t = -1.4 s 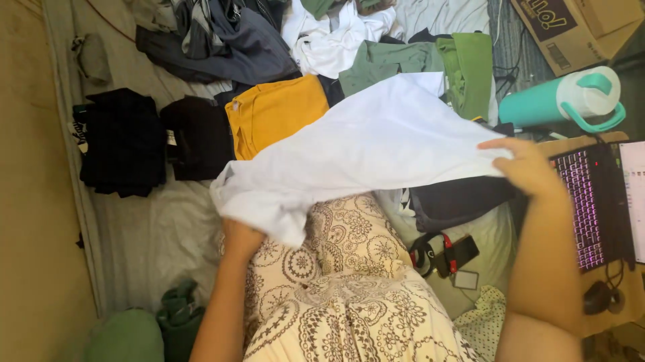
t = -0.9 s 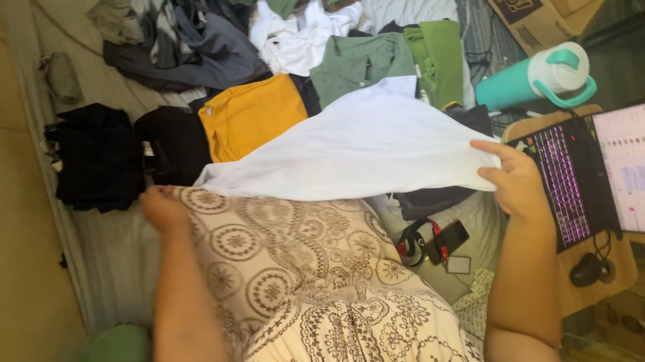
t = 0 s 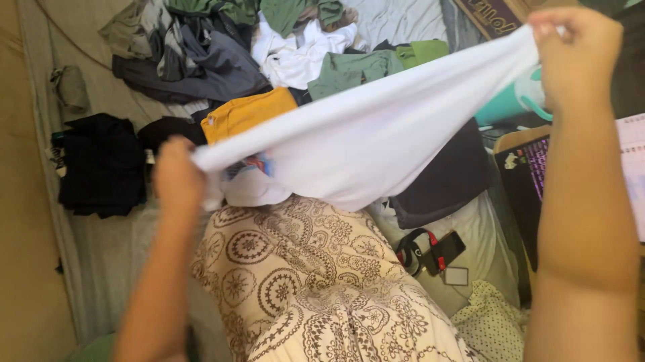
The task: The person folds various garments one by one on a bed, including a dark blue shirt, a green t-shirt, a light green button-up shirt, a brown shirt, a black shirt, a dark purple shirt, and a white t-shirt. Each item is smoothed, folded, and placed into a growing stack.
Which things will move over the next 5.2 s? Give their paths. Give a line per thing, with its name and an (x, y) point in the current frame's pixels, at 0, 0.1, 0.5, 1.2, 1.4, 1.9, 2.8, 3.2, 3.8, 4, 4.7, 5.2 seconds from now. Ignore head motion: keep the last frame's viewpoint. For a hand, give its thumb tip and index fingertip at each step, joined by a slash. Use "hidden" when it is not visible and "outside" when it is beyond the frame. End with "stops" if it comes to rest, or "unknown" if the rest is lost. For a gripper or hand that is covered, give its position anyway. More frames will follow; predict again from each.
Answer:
white t-shirt with flag print: (363, 136) (337, 130) (271, 153) (257, 230) (269, 229) (277, 238) (248, 132) (265, 86) (276, 165) (281, 194) (280, 260) (274, 251)
left hand: (194, 162)/(190, 146) (140, 137)/(141, 123) (36, 277)/(44, 255) (125, 275)/(170, 264) (168, 268)/(187, 261) (131, 285)/(138, 275) (81, 130)/(81, 118) unknown
right hand: (543, 32)/(537, 26) (531, 7)/(531, 1) (504, 143)/(504, 112) (413, 142)/(366, 163) (387, 197)/(361, 215) (401, 247)/(392, 243) (427, 62)/(412, 63) outside unknown

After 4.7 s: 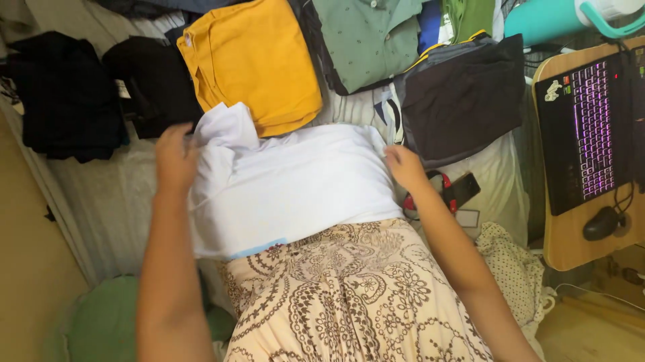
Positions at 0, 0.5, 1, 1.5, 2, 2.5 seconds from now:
white t-shirt with flag print: (294, 189) (288, 179) (283, 197) (288, 201) (295, 196) (330, 199)
left hand: (194, 144)/(189, 128) (181, 129)/(177, 124) (179, 234)/(168, 225) (190, 217)/(185, 228) (172, 215)/(158, 211) (334, 179)/(343, 164)
right hand: (387, 157)/(388, 149) (395, 114)/(393, 104) (397, 181)/(390, 185) (383, 177)/(372, 180) (404, 180)/(396, 177) (476, 183)/(474, 167)

